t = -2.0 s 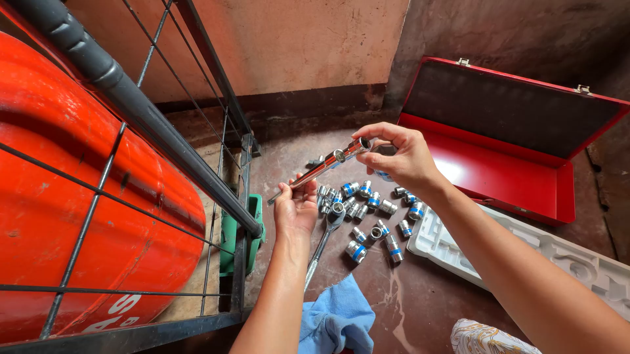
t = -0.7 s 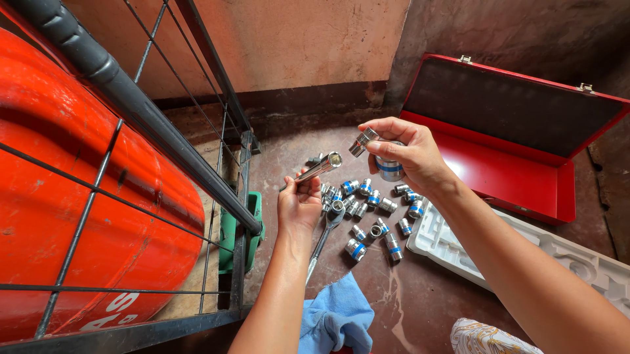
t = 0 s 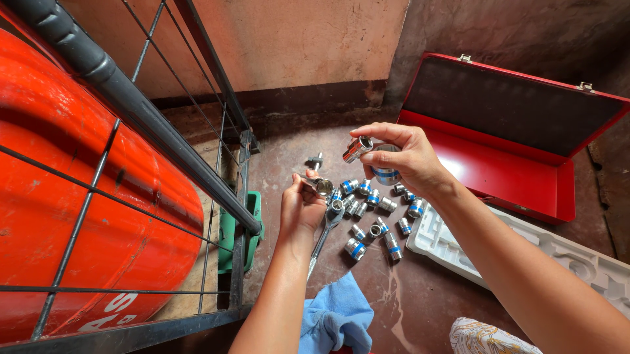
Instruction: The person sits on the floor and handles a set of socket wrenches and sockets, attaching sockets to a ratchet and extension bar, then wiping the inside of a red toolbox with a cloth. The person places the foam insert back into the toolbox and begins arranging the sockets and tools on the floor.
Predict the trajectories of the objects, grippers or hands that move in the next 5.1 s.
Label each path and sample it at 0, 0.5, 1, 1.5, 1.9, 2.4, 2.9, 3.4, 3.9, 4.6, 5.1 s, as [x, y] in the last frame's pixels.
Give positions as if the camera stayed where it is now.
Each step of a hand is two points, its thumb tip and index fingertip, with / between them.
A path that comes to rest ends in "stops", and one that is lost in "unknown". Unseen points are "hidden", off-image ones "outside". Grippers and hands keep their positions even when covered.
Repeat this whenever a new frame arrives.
small plain chrome socket: [357, 149] [357, 151] [358, 150] [361, 147] [362, 148] [363, 155] [371, 202] [375, 205] [373, 210] [365, 212] [365, 212]
left hand: [293, 175]/[306, 173] [293, 177]/[302, 175] [290, 180]/[302, 177] [285, 186]/[300, 183] [283, 186]/[298, 185] [282, 186]/[297, 184] [280, 192]/[293, 190] [283, 194]/[295, 192] [281, 195]/[298, 188] [283, 195]/[298, 189] [279, 202]/[291, 199]
right hand: [366, 159]/[355, 137] [365, 161]/[355, 138] [366, 158]/[356, 137] [366, 158]/[359, 136] [367, 158]/[360, 138] [368, 162]/[360, 145] [373, 207]/[370, 195] [374, 215]/[372, 203] [373, 223]/[371, 207] [353, 186]/[345, 181] [335, 178]/[332, 182]

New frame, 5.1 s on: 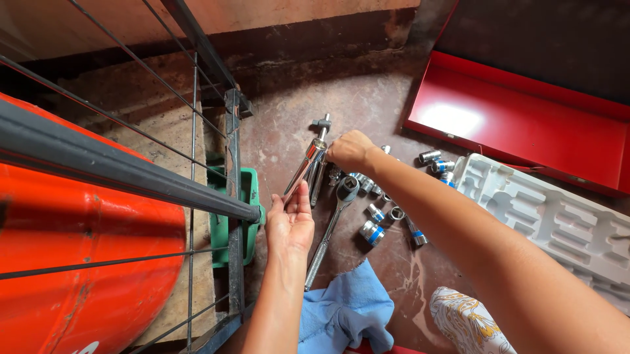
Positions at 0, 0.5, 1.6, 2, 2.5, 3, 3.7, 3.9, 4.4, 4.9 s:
long chrome extension bar: [300, 174] [301, 180] [311, 188] [311, 189] [309, 192] [332, 188] [388, 246] [389, 229] [389, 208] [388, 212]
large blue-banded socket: hidden hidden [449, 219] [456, 194] [458, 174] [471, 171] [474, 166] [470, 159] [473, 169] [483, 173]
chrome universal joint: hidden [339, 145] [396, 197] [412, 174] [422, 137] [450, 133] [461, 131] [458, 126] [463, 120] [468, 126]
left hand: [272, 195]/[287, 191] [275, 199]/[287, 193] [281, 195]/[297, 193] [279, 193]/[297, 195] [283, 188]/[298, 190] [334, 218]/[342, 172] [408, 225]/[419, 210] [403, 221]/[401, 197] [393, 219]/[387, 195] [395, 223]/[388, 198]
right hand: [341, 157]/[338, 161] [346, 151]/[341, 137] [406, 213]/[396, 186] [416, 189]/[412, 154] [431, 142]/[421, 129] [471, 133]/[455, 121] [480, 125]/[450, 113] [474, 122]/[449, 117] [482, 114]/[443, 114] [487, 123]/[452, 124]

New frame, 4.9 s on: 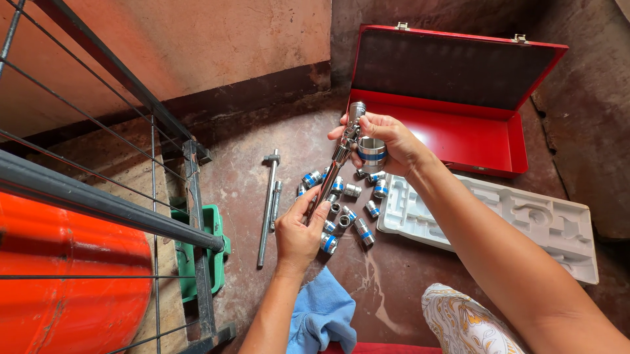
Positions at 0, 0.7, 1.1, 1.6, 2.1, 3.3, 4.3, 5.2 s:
long chrome extension bar: [321, 196] [305, 191] [283, 199] [286, 205] [286, 202] [287, 219] [284, 202] [286, 210]
large blue-banded socket: [372, 150] [374, 150] [355, 176] [340, 196] [341, 198] [339, 204] [356, 199] [360, 202]
chrome universal joint: [353, 120] [358, 120] [334, 155] [317, 176] [316, 179] [317, 180] [340, 176] [344, 182]
left hand: [327, 203]/[319, 185] [314, 199]/[306, 192] [301, 192]/[301, 189] [306, 193]/[306, 188] [308, 194]/[303, 181] [296, 192]/[302, 187] [288, 211]/[277, 199] [288, 225]/[282, 211]
right hand: [361, 115]/[346, 122] [370, 114]/[347, 110] [338, 146]/[326, 145] [324, 160]/[308, 173] [323, 168]/[306, 172] [326, 170]/[306, 168] [341, 174]/[332, 174] [347, 178]/[340, 180]

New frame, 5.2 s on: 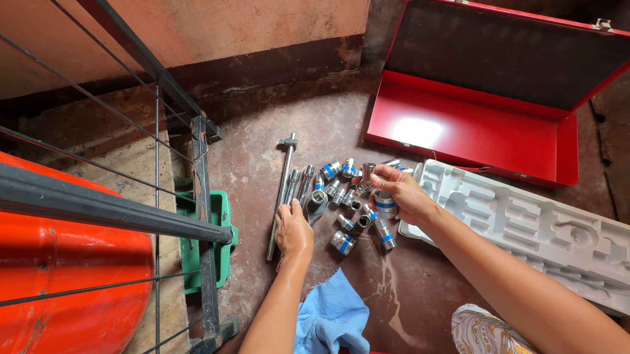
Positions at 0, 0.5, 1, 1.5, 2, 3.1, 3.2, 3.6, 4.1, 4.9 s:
long chrome extension bar: [299, 202] [301, 199] [296, 232] stops
large blue-banded socket: [385, 204] [387, 203] [385, 202] [390, 174] [388, 172] [392, 155] [398, 154] [399, 154] [403, 155] [406, 157]
chrome universal joint: [366, 178] [369, 177] [366, 174] [331, 221] [331, 226] [330, 237] stops
sliding T-handle bar: [282, 197] [282, 197] [282, 197] [282, 197] [282, 197] [277, 217] [280, 209] [282, 203] [277, 205] [312, 236]
left hand: [299, 217]/[294, 201] [299, 215]/[294, 202] [358, 189]/[349, 169] [324, 224]/[324, 217] [323, 234]/[324, 223] [273, 235]/[268, 225] [276, 235]/[268, 223] [274, 232]/[268, 219] [274, 207]/[268, 212] [310, 190]/[302, 210]
right hand: [372, 175]/[364, 177] [374, 176]/[364, 175] [372, 171]/[361, 170] [397, 167]/[389, 166] [394, 169]/[389, 167] [406, 138]/[384, 145] [410, 136]/[384, 142] [412, 133]/[383, 142] [417, 132]/[388, 141] [398, 111]/[390, 135]

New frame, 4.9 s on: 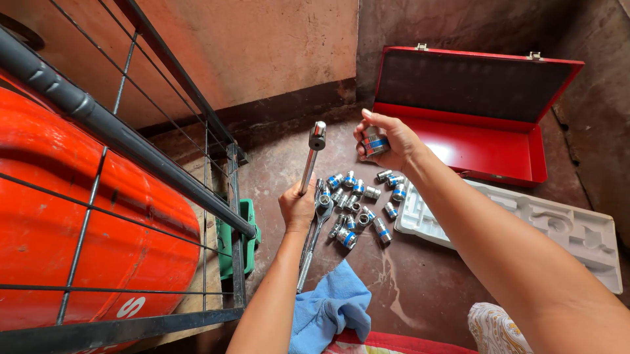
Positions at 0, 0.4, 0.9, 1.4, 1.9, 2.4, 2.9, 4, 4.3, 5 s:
large blue-banded socket: [375, 142] [369, 133] [379, 144] [378, 141] [396, 135] [386, 136] [377, 131] [373, 135] [383, 135] [383, 137]
sliding T-handle bar: [308, 173] [309, 171] [313, 174] [313, 176] [310, 171] [315, 173] [323, 188] [335, 180] [339, 183] [349, 194]
left hand: [313, 175]/[308, 193] [315, 178]/[309, 199] [315, 183]/[312, 195] [315, 187]/[312, 202] [314, 183]/[309, 200] [319, 186]/[312, 205] [330, 178]/[327, 204] [331, 165]/[336, 199] [338, 168]/[339, 203] [351, 175]/[353, 209]
right hand: [366, 112]/[363, 128] [375, 104]/[353, 116] [387, 89]/[351, 128] [371, 91]/[351, 134] [401, 109]/[387, 120] [384, 117]/[380, 124] [392, 109]/[372, 123] [378, 114]/[364, 117] [381, 107]/[372, 120] [384, 112]/[379, 127]

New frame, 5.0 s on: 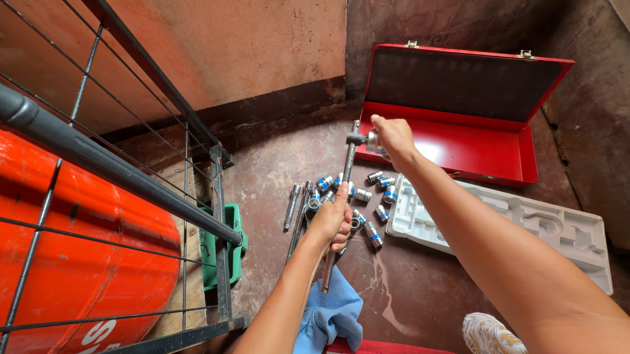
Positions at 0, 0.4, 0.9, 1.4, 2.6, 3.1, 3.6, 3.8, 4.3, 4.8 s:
large blue-banded socket: [375, 141] [370, 138] [377, 131] [391, 131] [377, 124] [399, 128] [371, 151] [382, 126] [386, 119] [377, 121]
sliding T-handle bar: [341, 204] [333, 195] [335, 193] [333, 190] [337, 193] [334, 188] [327, 183] [330, 188] [344, 205] [348, 204]
left hand: [343, 182]/[346, 218] [335, 181]/[336, 212] [328, 173]/[338, 205] [338, 187]/[324, 219] [343, 179]/[342, 208] [337, 167]/[341, 197] [324, 160]/[336, 186] [328, 165]/[337, 193] [353, 181]/[356, 205] [357, 168]/[366, 187]
right hand: [375, 115]/[370, 131] [367, 113]/[367, 130] [378, 101]/[372, 117] [390, 100]/[386, 118] [391, 97]/[370, 116] [394, 96]/[386, 100] [350, 137]/[339, 136] [384, 96]/[366, 109] [396, 98]/[375, 112] [379, 99]/[365, 117]

